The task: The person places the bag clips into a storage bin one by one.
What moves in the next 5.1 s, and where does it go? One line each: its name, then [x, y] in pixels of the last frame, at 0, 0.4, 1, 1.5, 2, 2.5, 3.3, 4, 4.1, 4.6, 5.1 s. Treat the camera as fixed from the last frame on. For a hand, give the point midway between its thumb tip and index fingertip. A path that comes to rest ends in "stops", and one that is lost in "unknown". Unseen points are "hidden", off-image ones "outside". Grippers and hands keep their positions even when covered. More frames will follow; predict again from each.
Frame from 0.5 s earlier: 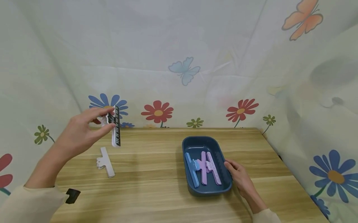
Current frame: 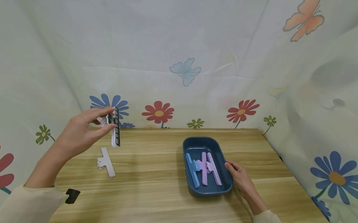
piano-key patterned bag clip: [115, 126] [122, 126] [142, 127] [161, 128] [174, 130] [187, 134] [194, 137] [195, 141] [195, 144] [194, 156] [193, 164]
left hand: [112, 118] [120, 120] [140, 119] [158, 121] [173, 124] [186, 127] [193, 130] [196, 135] [196, 138] [195, 150] [194, 157]

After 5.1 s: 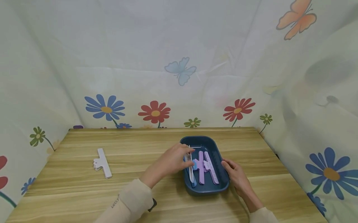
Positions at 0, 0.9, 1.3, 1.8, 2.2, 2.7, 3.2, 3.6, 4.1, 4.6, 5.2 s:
left hand: [191, 156] [189, 157] [189, 158] [190, 153] [190, 137] [193, 115] [190, 115] [176, 114] [150, 113] [126, 115] [101, 120]

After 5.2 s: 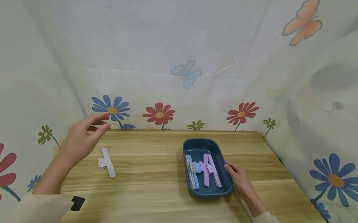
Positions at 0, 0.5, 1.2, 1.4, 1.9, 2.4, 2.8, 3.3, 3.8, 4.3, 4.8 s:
left hand: [108, 120] [100, 127] [97, 140] [97, 145] [97, 155] [99, 160] [101, 162] [101, 160] [102, 160] [103, 160] [103, 157]

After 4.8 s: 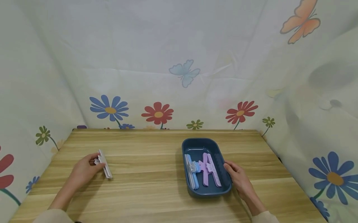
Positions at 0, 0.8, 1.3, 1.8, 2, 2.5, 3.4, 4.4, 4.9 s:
plain white bag clip: [104, 164] [99, 149] [96, 123] [89, 105] [89, 106] [93, 108] [126, 113] [168, 124] [185, 132]
left hand: [101, 157] [98, 140] [94, 114] [88, 96] [88, 97] [93, 99] [126, 103] [168, 117] [185, 124]

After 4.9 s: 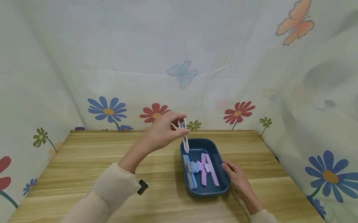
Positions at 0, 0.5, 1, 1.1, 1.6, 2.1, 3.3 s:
plain white bag clip: [183, 133] [194, 138] [198, 139] [198, 140] [195, 151] [191, 159] [188, 169]
left hand: [184, 125] [194, 129] [198, 132] [198, 132] [195, 143] [192, 152] [187, 156]

